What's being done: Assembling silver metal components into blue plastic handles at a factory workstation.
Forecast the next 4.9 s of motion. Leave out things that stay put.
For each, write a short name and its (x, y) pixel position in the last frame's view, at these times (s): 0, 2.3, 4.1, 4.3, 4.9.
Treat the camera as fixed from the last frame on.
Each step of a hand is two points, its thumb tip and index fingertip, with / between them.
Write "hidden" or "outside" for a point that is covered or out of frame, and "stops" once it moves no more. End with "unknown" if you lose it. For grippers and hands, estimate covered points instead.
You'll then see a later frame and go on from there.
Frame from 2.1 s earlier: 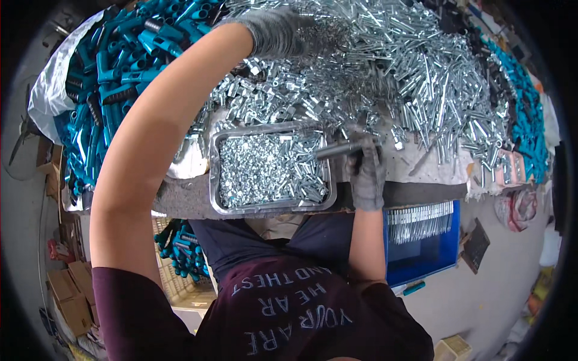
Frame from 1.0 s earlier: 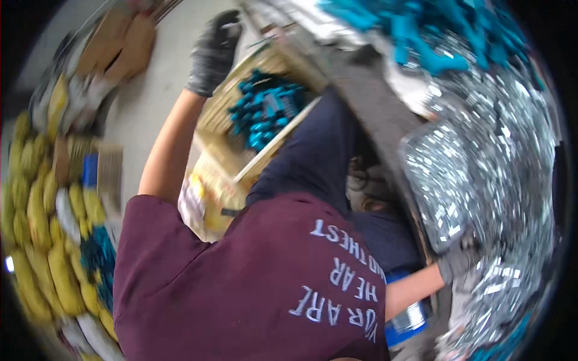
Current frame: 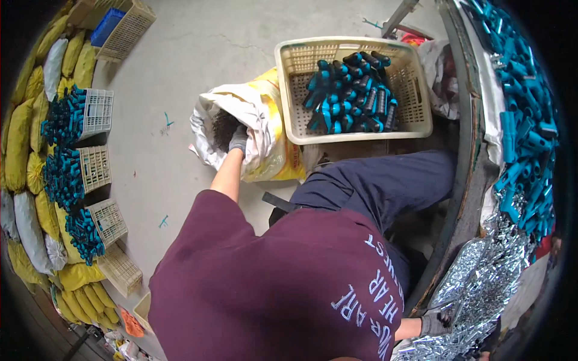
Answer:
silver metal barrel tube: hidden hidden (432, 313) (433, 311) (447, 309)
tangled bunch of wire springs: (226, 131) (172, 131) (470, 325) (475, 314) (475, 314)
left hand: (254, 128)/(254, 126) (171, 122)/(168, 126) (473, 333)/(481, 335) (477, 328)/(480, 330) (445, 314)/(454, 303)
right hand: (463, 320)/(468, 313) (454, 309)/(463, 313) (429, 324)/(431, 314) (431, 324)/(433, 312) (447, 316)/(445, 305)

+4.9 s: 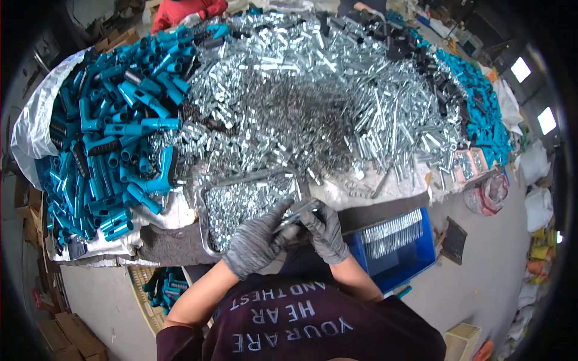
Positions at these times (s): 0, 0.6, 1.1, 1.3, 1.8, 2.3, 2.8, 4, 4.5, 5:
silver metal barrel tube: (296, 215) (243, 214) (253, 230) (251, 239) (248, 213) (243, 207) (246, 208) (232, 218) (238, 230) (244, 226)
thin wire coil spring: hidden (364, 193) (292, 217) (270, 234) hidden hidden hidden hidden hidden hidden
silver metal piston rod: hidden hidden hidden hidden hidden (368, 241) (368, 240) (259, 200) (267, 205) (270, 200)
left hand: (295, 231)/(287, 203) (238, 222)/(240, 218) (252, 236)/(251, 222) (266, 248)/(260, 218) (248, 225)/(245, 220) (241, 216)/(243, 215) (242, 218)/(243, 215) (239, 230)/(237, 226) (235, 238)/(232, 229) (244, 234)/(240, 226)
right hand: (304, 213)/(298, 209) (366, 196)/(372, 186) (295, 228)/(294, 212) (266, 243)/(268, 232) (351, 242)/(344, 243) (363, 243)/(369, 241) (359, 241)/(362, 239) (254, 207)/(260, 192) (292, 180)/(287, 179) (290, 179)/(286, 179)

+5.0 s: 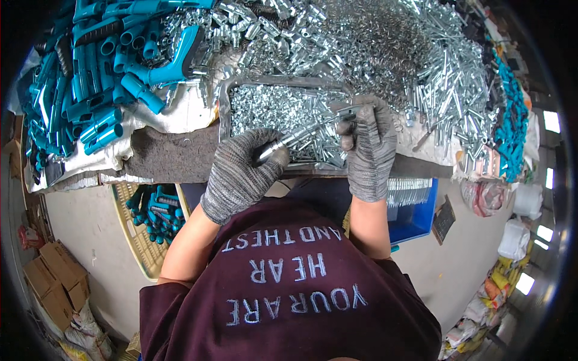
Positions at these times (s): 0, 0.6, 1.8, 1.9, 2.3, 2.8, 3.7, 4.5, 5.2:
silver metal barrel tube: (284, 143) (293, 136) hidden hidden hidden (291, 148) (294, 155) (264, 130) (280, 134)
teal slotted plastic sleeve: (143, 93) (143, 93) (143, 93) (143, 93) (148, 107) (376, 131) (317, 144) (282, 112) (297, 117)
small silver metal pin: hidden hidden hidden hidden hidden hidden hidden (318, 115) (302, 117)
left hand: (284, 155)/(275, 142) (290, 151)/(285, 144) (299, 134)/(294, 131) (301, 135)/(294, 122) (301, 141)/(305, 125) (290, 145)/(285, 139) (299, 153)/(298, 149) (278, 134)/(272, 119) (293, 140)/(282, 113)
right hand: (366, 103)/(355, 100) (350, 103)/(340, 102) (245, 73)/(246, 38) (190, 103)/(173, 76) (153, 106)/(142, 98) (395, 124)/(391, 119) (335, 129)/(326, 130) (323, 120)/(323, 114) (303, 125)/(312, 117)

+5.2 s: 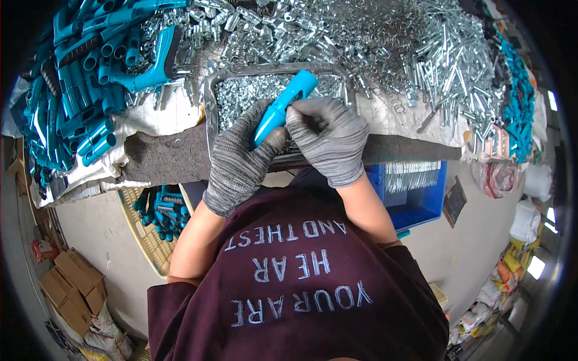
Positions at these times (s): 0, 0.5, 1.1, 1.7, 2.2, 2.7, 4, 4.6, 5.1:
silver metal barrel tube: (267, 126) (280, 129) (318, 168) (317, 170) (313, 171) (330, 173) (325, 180) (339, 142) (366, 154)
teal slotted plastic sleeve: (284, 106) (313, 97) (307, 109) (303, 110) (301, 115) (313, 112) (319, 110) (377, 93) (390, 109)
small silver screw: hidden hidden (274, 105) (294, 104) (300, 108) hidden hidden hidden hidden
small silver screw: hidden hidden hidden hidden hidden (276, 111) (302, 113) hidden hidden
left hand: (282, 132)/(270, 104) (294, 119)/(290, 114) (276, 108)/(275, 102) (288, 111)/(285, 100) (296, 111)/(289, 112) (274, 115)/(272, 104) (308, 114)/(301, 98) (351, 145)/(349, 131) outside
right hand: (291, 115)/(300, 105) (325, 97)/(306, 88) (325, 109)/(300, 115) (320, 108)/(299, 116) (311, 113)/(297, 114) (330, 103)/(294, 102) (345, 103)/(286, 99) (392, 98)/(357, 85) (398, 114)/(377, 103)

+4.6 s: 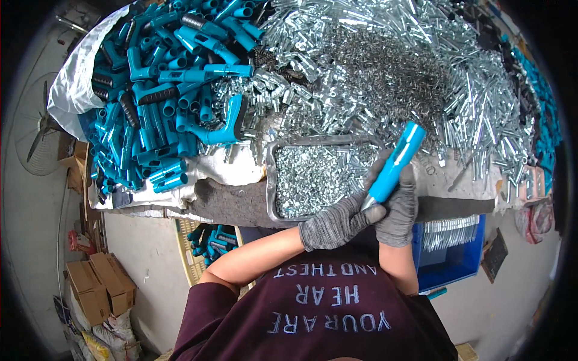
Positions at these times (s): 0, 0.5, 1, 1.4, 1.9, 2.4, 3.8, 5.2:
silver metal barrel tube: (369, 204) (399, 214) (399, 214) (397, 213) (387, 227) hidden hidden hidden
teal slotted plastic sleeve: (396, 162) (418, 173) (416, 172) (413, 171) (384, 180) (337, 205) (364, 189) (343, 207)
black ribbed grip sleeve: hidden hidden hidden hidden (307, 137) (307, 183) (364, 173) (332, 197)
teal and black pistol-grip handle: (227, 132) (227, 132) (227, 132) (227, 132) (227, 132) (227, 132) hidden (286, 133)
left hand: (378, 206)/(381, 194) (239, 60)/(219, 56) (236, 62)/(216, 58) (222, 59)/(209, 53) (286, 147)/(287, 130) (316, 199)/(312, 166) (304, 74)/(306, 67) (293, 117)/(284, 80)
right hand: (411, 165)/(385, 155) (428, 175)/(410, 166) (424, 175)/(406, 167) (421, 175)/(404, 165) (396, 186)/(373, 179) (353, 219)/(341, 221) (361, 185)/(362, 162) (325, 212)/(339, 191)

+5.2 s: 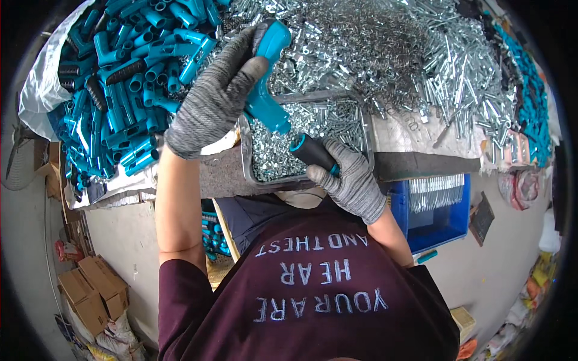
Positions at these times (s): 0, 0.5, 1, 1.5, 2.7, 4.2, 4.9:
teal slotted plastic sleeve: (326, 163) (328, 163) (345, 166) (337, 203) (323, 157) (386, 153) (390, 155)
black ribbed grip sleeve: (312, 153) (318, 143) (335, 146) (324, 181) (315, 136) (410, 153) (415, 157)
teal and black pistol-grip handle: (257, 81) (288, 74) (285, 78) (266, 133) (286, 72) (436, 151) (442, 159)
silver metal nozzle tip: hidden hidden hidden hidden hidden (301, 158) (317, 152)
left hand: (264, 66)/(253, 33) (315, 82)/(283, 43) (224, 31)/(316, 41) (271, 47)/(301, 48) (306, 60)/(319, 55) (305, 167)/(303, 135) (307, 168)/(307, 138)
right hand: (307, 169)/(320, 148) (320, 159)/(318, 147) (352, 154)/(322, 161) (338, 181)/(309, 187) (305, 180)/(319, 162) (344, 158)/(337, 142) (354, 151)/(345, 139)

